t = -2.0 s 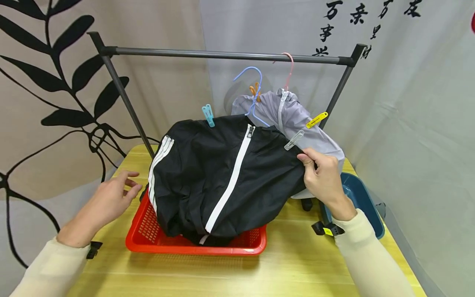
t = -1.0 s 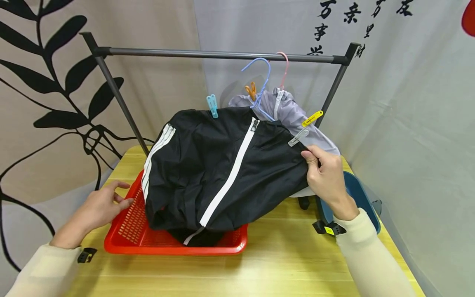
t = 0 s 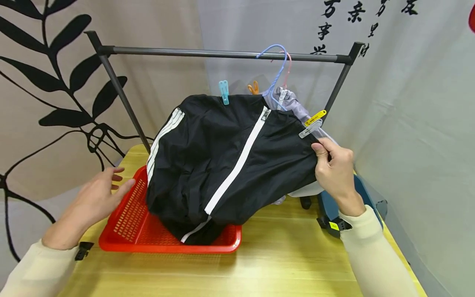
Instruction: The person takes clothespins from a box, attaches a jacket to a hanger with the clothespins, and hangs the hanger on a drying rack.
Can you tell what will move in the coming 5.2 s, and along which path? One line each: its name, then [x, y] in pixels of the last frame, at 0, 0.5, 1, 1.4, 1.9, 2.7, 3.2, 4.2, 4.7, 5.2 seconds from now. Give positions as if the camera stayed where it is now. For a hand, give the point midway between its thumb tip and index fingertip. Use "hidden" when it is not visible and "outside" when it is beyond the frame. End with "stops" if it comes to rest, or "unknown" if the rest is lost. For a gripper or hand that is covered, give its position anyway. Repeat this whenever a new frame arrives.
black jacket pinned to a blue hanger: [230, 161] [241, 150] [252, 152] [253, 158] [256, 164] [255, 166] [253, 170] [252, 162] [261, 158] [271, 150]
left hand: [125, 176] [174, 172] [209, 186] [228, 195] [231, 203] [219, 201] [215, 196] [203, 160] [221, 143] [239, 137]
right hand: [307, 144] [315, 138] [316, 141] [310, 144] [307, 154] [308, 159] [306, 160] [309, 158] [309, 153] [316, 146]

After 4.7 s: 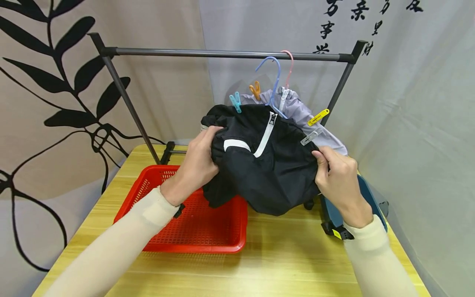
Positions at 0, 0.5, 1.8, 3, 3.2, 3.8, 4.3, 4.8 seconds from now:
black jacket pinned to a blue hanger: [261, 158] [272, 151] [277, 153] [275, 153] [277, 152] [279, 152] [277, 155] [275, 156]
left hand: [222, 143] [240, 138] [232, 156] [253, 160] [242, 161] [231, 151] [223, 158] [214, 145]
right hand: [310, 154] [317, 146] [325, 141] [323, 141] [327, 142] [328, 145] [324, 146] [322, 148]

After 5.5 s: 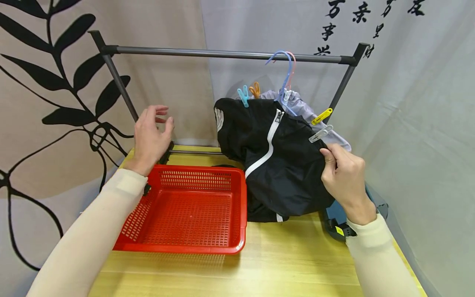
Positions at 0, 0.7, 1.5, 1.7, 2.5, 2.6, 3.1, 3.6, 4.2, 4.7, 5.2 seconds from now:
black jacket pinned to a blue hanger: [272, 158] [272, 159] [271, 160] [271, 159] [262, 154] [260, 152] [256, 147] [251, 151] stops
left hand: [166, 113] [121, 94] [124, 99] stops
right hand: [318, 151] [317, 152] [315, 153] [315, 153] [301, 139] [297, 136] [282, 125] [273, 129] [274, 134] [277, 132] [280, 140]

